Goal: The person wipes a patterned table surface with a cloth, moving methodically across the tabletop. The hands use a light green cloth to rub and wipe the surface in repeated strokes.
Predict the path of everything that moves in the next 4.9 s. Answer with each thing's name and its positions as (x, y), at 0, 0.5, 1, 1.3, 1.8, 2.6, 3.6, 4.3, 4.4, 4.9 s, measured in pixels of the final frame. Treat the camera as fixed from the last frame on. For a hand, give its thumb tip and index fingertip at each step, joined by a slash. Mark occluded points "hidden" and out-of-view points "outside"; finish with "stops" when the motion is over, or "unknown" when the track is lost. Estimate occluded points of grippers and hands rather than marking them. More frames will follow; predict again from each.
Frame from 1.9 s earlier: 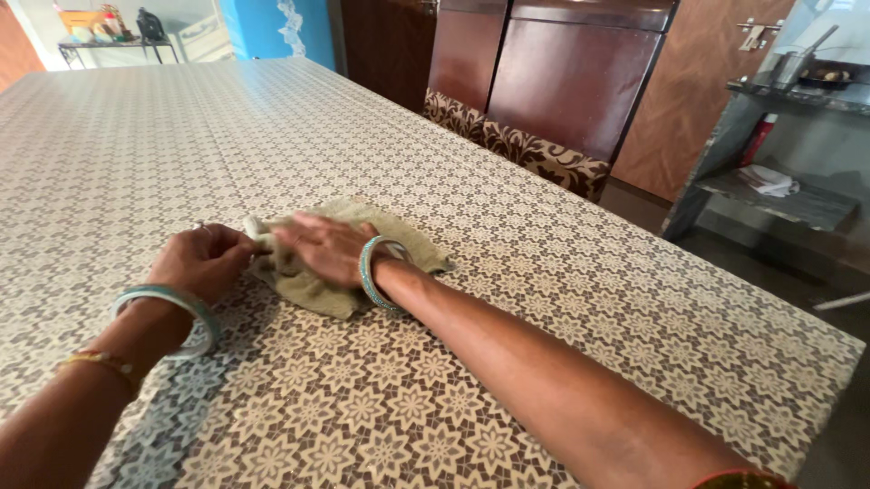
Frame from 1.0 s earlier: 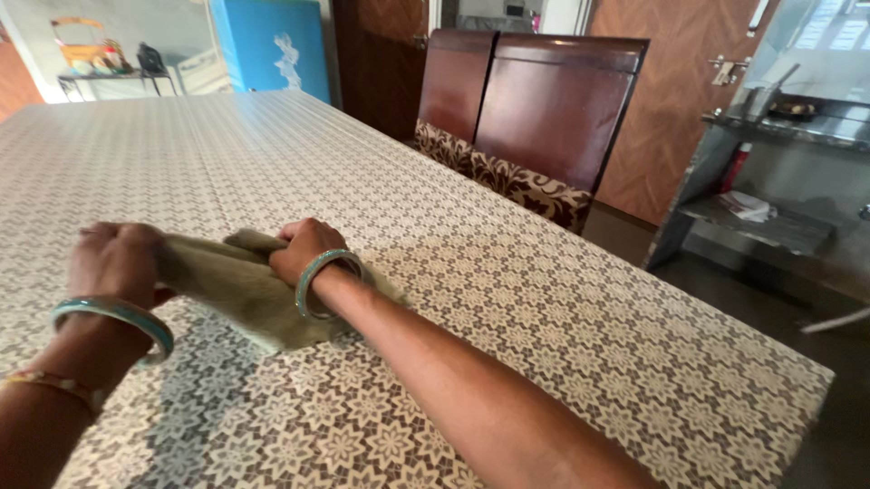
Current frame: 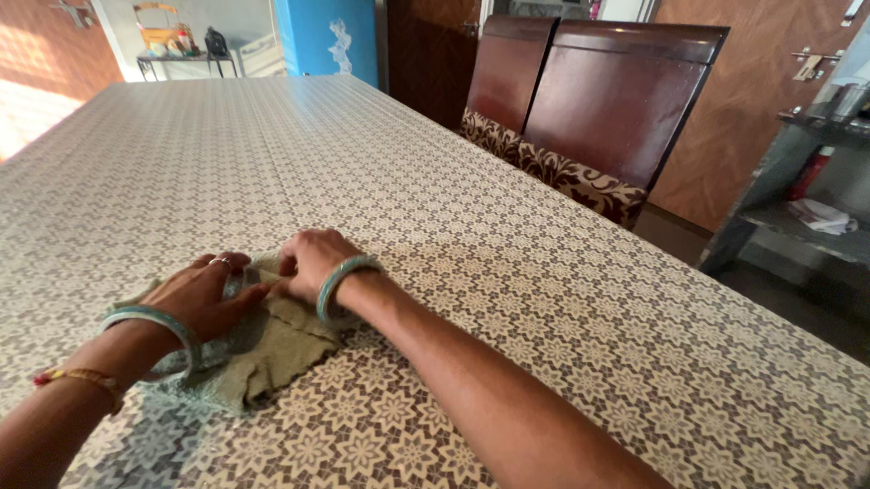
light green cloth: (245, 340) (215, 335) (219, 340) (215, 329) (212, 316) (225, 345) (193, 336) (169, 381) (160, 398) (28, 348)
left hand: (263, 289)/(245, 264) (281, 318)/(258, 281) (279, 318)/(241, 281) (279, 299)/(250, 263) (269, 287)/(254, 256) (275, 313)/(270, 266) (244, 293)/(228, 256) (236, 333)/(207, 287) (236, 354)/(221, 295) (83, 315)/(69, 289)
right hand: (278, 294)/(293, 278) (267, 261)/(278, 239) (246, 232)/(258, 222) (274, 215)/(285, 214) (269, 210)/(290, 224) (255, 204)/(278, 225) (248, 211)/(273, 236) (211, 235)/(251, 231) (210, 240)/(240, 236) (119, 323)/(133, 284)

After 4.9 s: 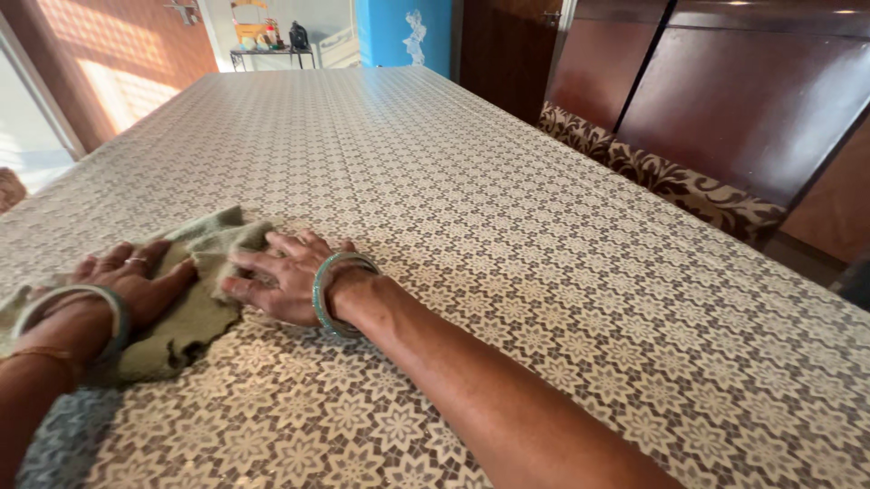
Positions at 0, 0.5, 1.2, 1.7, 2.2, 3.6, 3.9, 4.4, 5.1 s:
light green cloth: (156, 299) (157, 371) (61, 320) (129, 332) (170, 267) (350, 296) (316, 276) (206, 246) (365, 273)
left hand: (197, 275)/(187, 252) (223, 334)/(205, 282) (132, 306)/(125, 281) (186, 295)/(179, 250) (212, 235)/(181, 215) (388, 268)/(394, 228) (360, 246)/(358, 210) (237, 220)/(206, 201) (420, 240)/(408, 217)
right hand: (226, 287)/(237, 253) (211, 280)/(214, 245) (205, 273)/(210, 241) (217, 254)/(223, 227) (227, 253)/(242, 248) (395, 150)/(393, 175) (384, 160)/(392, 180) (374, 167)/(384, 170) (387, 160)/(403, 167)

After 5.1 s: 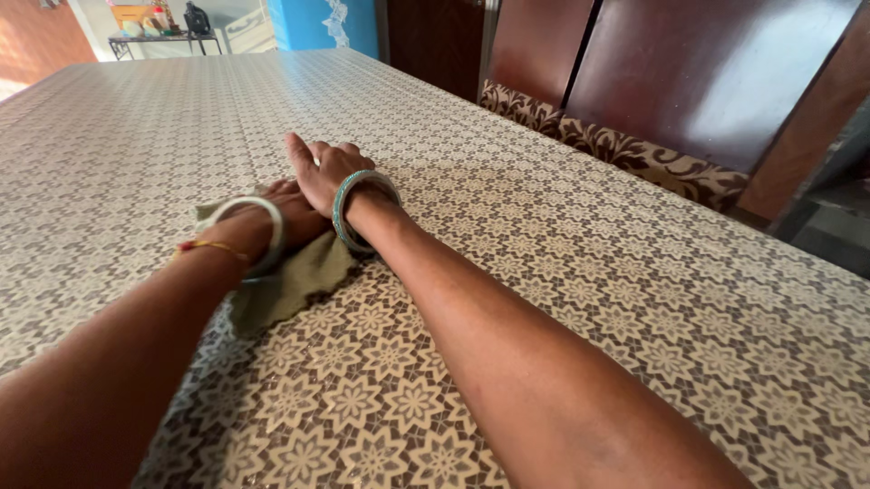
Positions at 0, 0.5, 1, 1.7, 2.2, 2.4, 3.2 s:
light green cloth: (285, 261) (84, 246) (175, 269) (130, 274) outside outside outside
left hand: (342, 220)/(330, 198) (89, 257)/(106, 227) (216, 263)/(211, 241) (139, 250)/(139, 227) (14, 275)/outside (49, 287)/(40, 268) outside
right hand: (288, 135)/(316, 144) (232, 186)/(237, 174) (249, 158)/(269, 158) (151, 255)/(161, 225) outside outside outside

